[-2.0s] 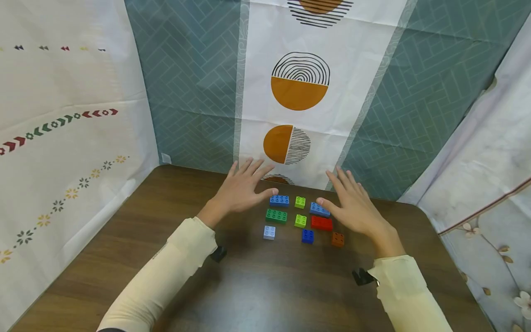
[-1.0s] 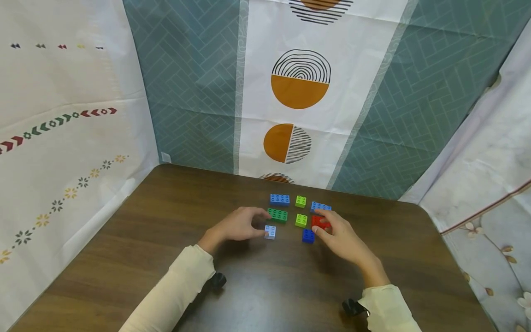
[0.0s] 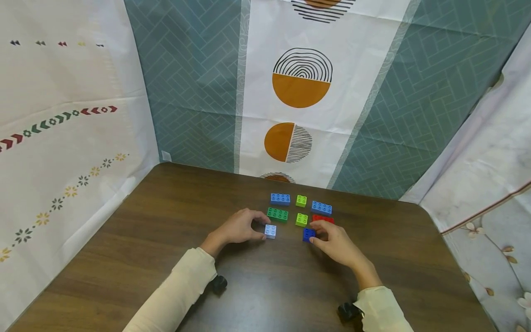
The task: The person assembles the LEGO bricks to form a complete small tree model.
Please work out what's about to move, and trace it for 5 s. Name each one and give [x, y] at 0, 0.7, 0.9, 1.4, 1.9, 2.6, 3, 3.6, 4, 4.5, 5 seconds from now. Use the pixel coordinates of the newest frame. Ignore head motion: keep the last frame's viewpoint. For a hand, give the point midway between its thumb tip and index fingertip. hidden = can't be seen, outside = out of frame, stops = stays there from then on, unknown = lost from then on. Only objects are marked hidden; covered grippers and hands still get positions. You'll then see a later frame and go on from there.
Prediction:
pale blue square LEGO brick: [270, 231] [275, 235] [278, 236] [281, 238] [281, 243] stops
dark blue square LEGO brick: [309, 235] [307, 234] [304, 233] [293, 233] [282, 234] stops
left hand: [265, 231] [269, 236] [273, 237] [276, 239] [275, 239] [277, 232] stops
right hand: [308, 233] [308, 234] [305, 233] [292, 234] [282, 235] [281, 235] [281, 235] [282, 235] [301, 227] [338, 227] [340, 238]

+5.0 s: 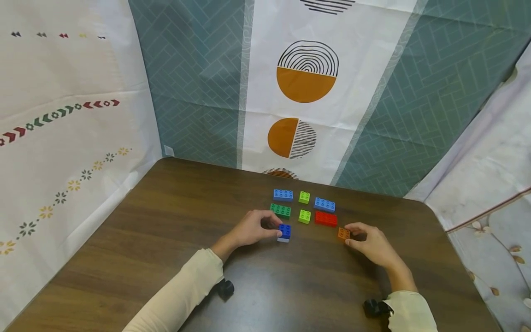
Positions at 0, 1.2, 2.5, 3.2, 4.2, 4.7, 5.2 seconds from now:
orange square LEGO brick: [344, 234] [308, 228] [286, 226] stops
left hand: [279, 231] [279, 230] [279, 232] [280, 228] [280, 229] [276, 212] [280, 203]
right hand: [343, 235] [307, 230] [284, 228] stops

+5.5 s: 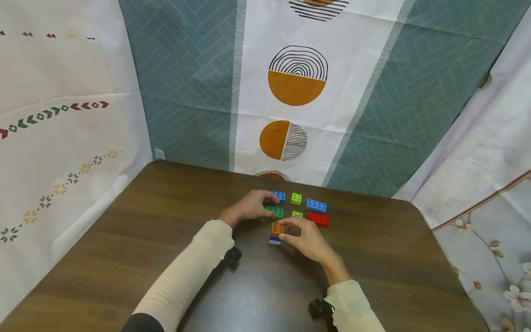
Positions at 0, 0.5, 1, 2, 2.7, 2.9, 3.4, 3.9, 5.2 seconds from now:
dark green long LEGO brick: [275, 212] [271, 213] [263, 209] [267, 220] stops
left hand: [275, 210] [271, 213] [265, 210] [269, 222] stops
right hand: [277, 231] [277, 230] [277, 230] [278, 228] [278, 228] [278, 228] [278, 228] [278, 228] [315, 214]

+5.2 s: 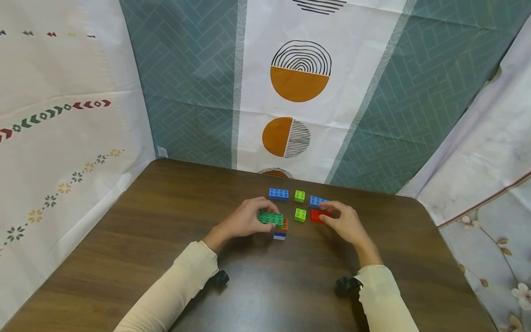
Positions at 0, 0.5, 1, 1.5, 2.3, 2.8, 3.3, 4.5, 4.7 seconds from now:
red long LEGO brick: [319, 216] [319, 216] [320, 217] [312, 218] [295, 221] stops
right hand: [318, 212] [320, 215] [320, 217] [310, 218] [288, 223] [285, 222] [285, 223] [287, 221] [296, 214]

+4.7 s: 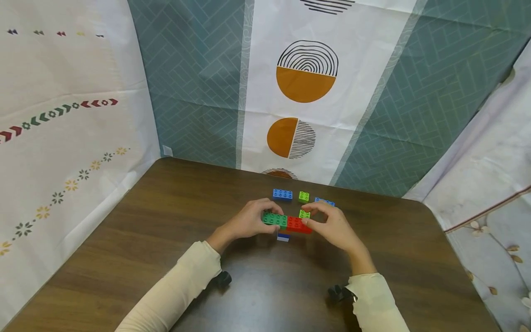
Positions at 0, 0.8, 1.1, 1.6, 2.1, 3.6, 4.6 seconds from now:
light blue long LEGO brick: [324, 201] [324, 201] [324, 206] [325, 205] [322, 203] [288, 216] [284, 217]
left hand: [278, 222] [278, 223] [277, 223] [278, 223] [278, 223] [278, 221] [272, 213]
right hand: [300, 215] [331, 201] [329, 206] [329, 208] [328, 204] [294, 217] [289, 219]

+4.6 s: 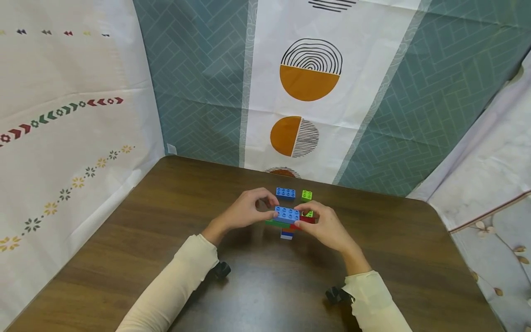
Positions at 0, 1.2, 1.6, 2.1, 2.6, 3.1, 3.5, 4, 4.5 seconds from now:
right hand: [292, 218] [292, 217] [292, 217] [292, 217] [291, 218] [291, 218] [292, 218] [293, 217] [315, 205]

